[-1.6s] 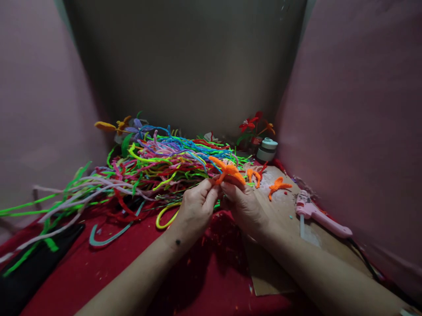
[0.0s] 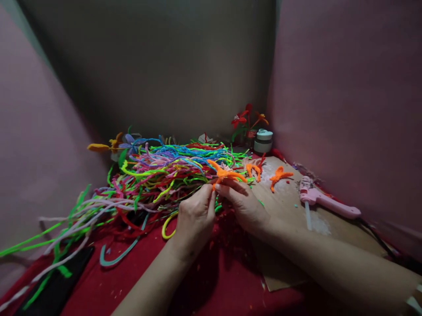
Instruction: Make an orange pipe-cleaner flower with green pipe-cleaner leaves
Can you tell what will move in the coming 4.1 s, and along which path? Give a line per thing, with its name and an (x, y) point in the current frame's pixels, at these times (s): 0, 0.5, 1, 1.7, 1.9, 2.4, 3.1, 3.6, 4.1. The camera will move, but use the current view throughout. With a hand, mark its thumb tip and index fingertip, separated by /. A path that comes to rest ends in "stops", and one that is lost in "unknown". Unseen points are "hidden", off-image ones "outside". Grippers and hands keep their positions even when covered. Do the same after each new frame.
left hand: (214, 193)/(216, 201) (220, 188)/(219, 197) (216, 191)/(221, 203) (216, 194)/(216, 203) (216, 191)/(217, 199) (218, 187)/(218, 198) (218, 188)/(223, 200) (219, 193)/(217, 207) (220, 192)/(222, 207)

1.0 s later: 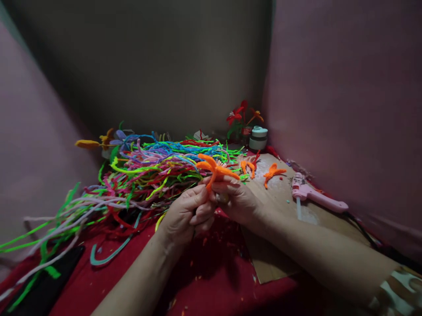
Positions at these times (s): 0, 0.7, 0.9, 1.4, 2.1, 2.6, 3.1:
right hand: (214, 187)/(214, 187) (213, 184)/(210, 180) (211, 186)/(207, 179) (212, 183)/(208, 180) (214, 180)/(208, 185) (211, 185)/(207, 188) (212, 184)/(205, 191)

